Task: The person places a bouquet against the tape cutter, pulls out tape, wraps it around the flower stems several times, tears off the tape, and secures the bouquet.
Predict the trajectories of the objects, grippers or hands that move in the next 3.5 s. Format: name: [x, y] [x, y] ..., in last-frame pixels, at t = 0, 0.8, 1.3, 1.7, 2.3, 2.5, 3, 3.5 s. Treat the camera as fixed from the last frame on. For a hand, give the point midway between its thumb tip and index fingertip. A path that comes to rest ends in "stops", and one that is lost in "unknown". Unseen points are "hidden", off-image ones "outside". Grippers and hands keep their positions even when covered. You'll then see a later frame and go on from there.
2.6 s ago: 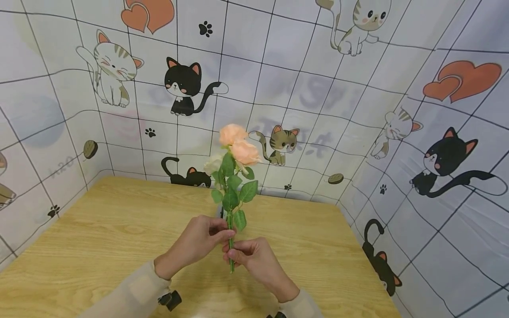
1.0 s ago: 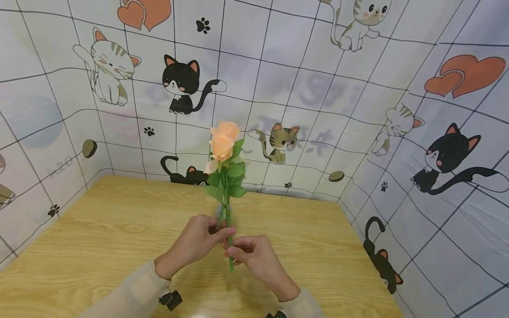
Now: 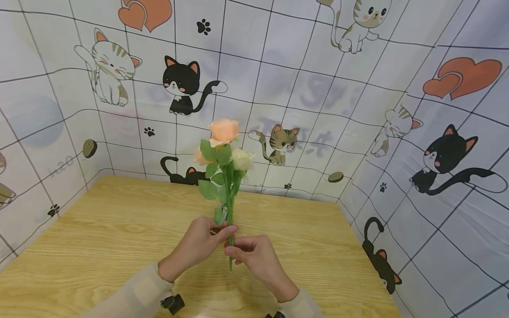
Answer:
bouquet of peach and white roses: [227, 190] [226, 191] [225, 190] [227, 192] [234, 196] [244, 198] [271, 205] [295, 216]
left hand: [238, 235] [238, 232] [238, 234] [236, 235] [236, 234] [230, 232] [205, 231] [184, 233]
right hand: [228, 248] [228, 249] [226, 250] [226, 251] [236, 250] [246, 248] [275, 251] [300, 257]

